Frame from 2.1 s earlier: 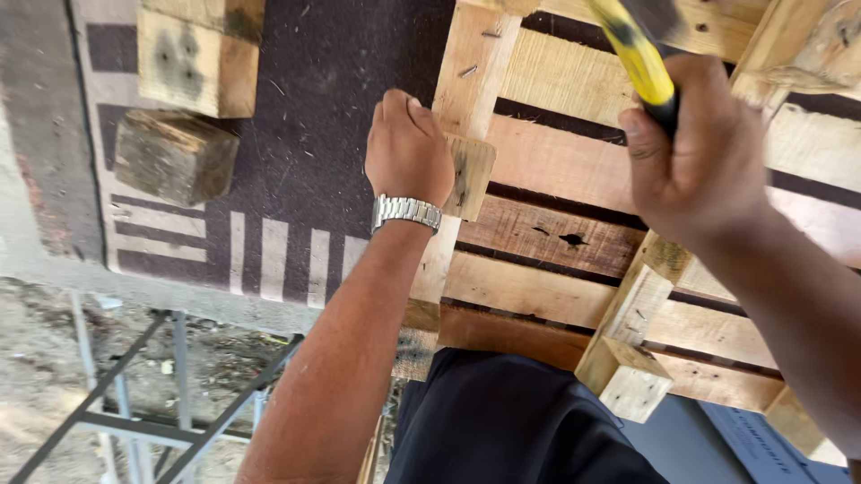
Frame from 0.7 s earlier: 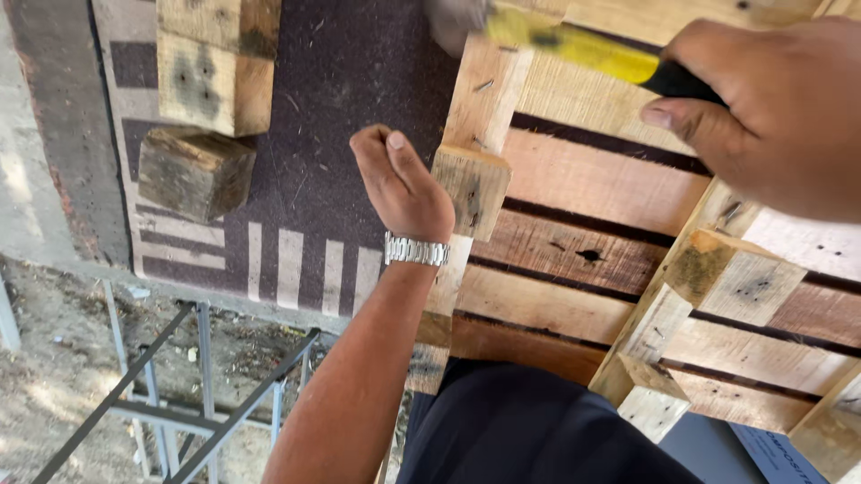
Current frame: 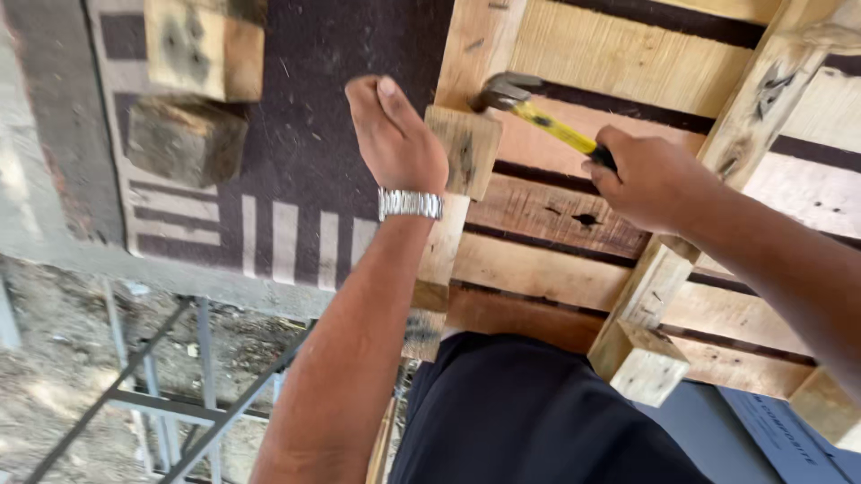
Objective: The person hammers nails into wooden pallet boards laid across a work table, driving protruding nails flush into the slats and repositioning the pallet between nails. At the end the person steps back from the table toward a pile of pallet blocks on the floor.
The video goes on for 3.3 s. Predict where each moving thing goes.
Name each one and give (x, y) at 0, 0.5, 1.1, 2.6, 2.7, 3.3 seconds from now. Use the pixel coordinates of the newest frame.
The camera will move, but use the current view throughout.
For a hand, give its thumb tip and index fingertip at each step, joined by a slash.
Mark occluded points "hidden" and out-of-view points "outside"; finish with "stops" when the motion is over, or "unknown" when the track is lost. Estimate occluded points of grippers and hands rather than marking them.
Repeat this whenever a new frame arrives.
claw hammer with yellow and black handle: (554, 128) (535, 193) (519, 152) (558, 170) (561, 188) (583, 169)
left hand: (383, 84)/(392, 94) (376, 191)/(374, 189) (385, 244)/(382, 244) (377, 241)/(381, 236) (383, 239)/(383, 235) unknown
right hand: (594, 167)/(609, 160) (562, 253)/(571, 237) (565, 192)/(573, 164) (617, 222)/(631, 192) (615, 231)/(625, 204) (617, 219)/(630, 215)

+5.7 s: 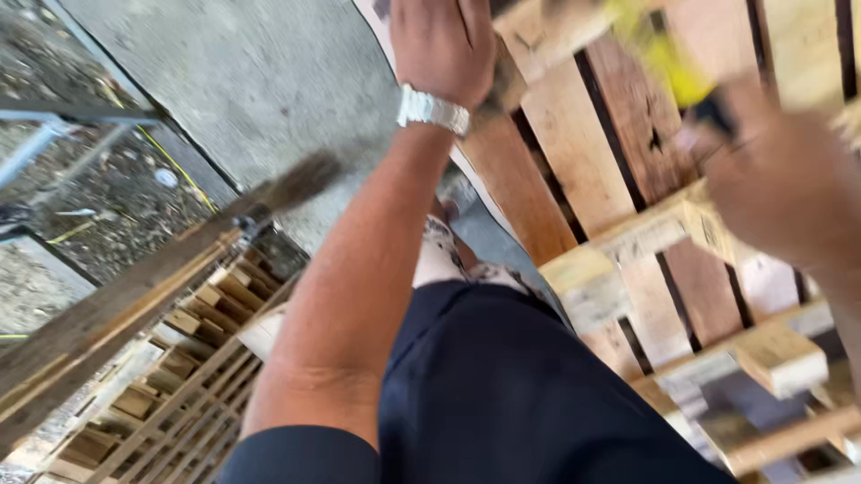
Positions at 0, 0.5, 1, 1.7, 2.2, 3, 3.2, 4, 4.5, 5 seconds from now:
claw hammer with yellow and black handle: (666, 60) (667, 70) (577, 124) (532, 150) outside outside outside outside hidden hidden
right hand: (680, 129)/(697, 119) (672, 137)/(695, 129) (610, 189)/(627, 178) (549, 228)/(548, 207) (528, 66)/(556, 47) (429, 238)/(437, 215) (422, 195)/(403, 168) outside outside outside

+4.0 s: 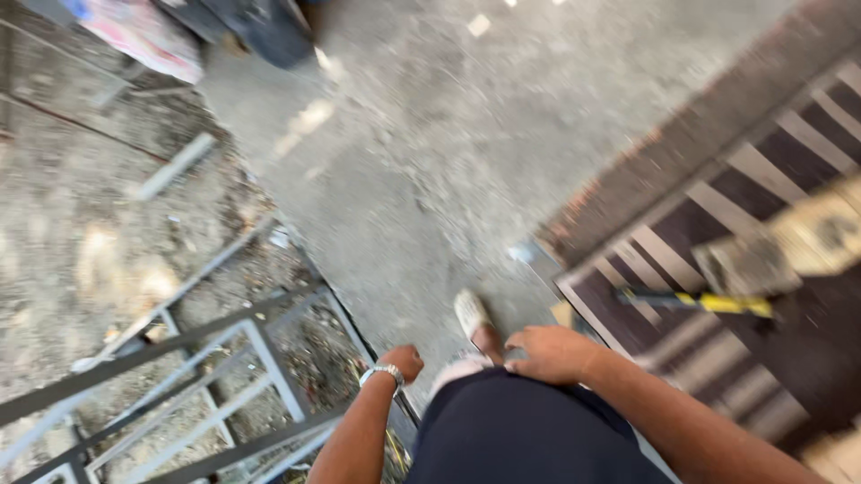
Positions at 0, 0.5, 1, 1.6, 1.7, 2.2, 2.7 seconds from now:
left hand: (423, 352)/(419, 354) (378, 357)/(380, 361) (344, 202)/(349, 205) (405, 23)/(401, 32) outside outside outside
right hand: (508, 369)/(507, 351) (427, 268)/(431, 260) (437, 115)/(443, 112) (624, 81)/(625, 94) (615, 89)/(611, 103) (652, 28)/(653, 46) outside

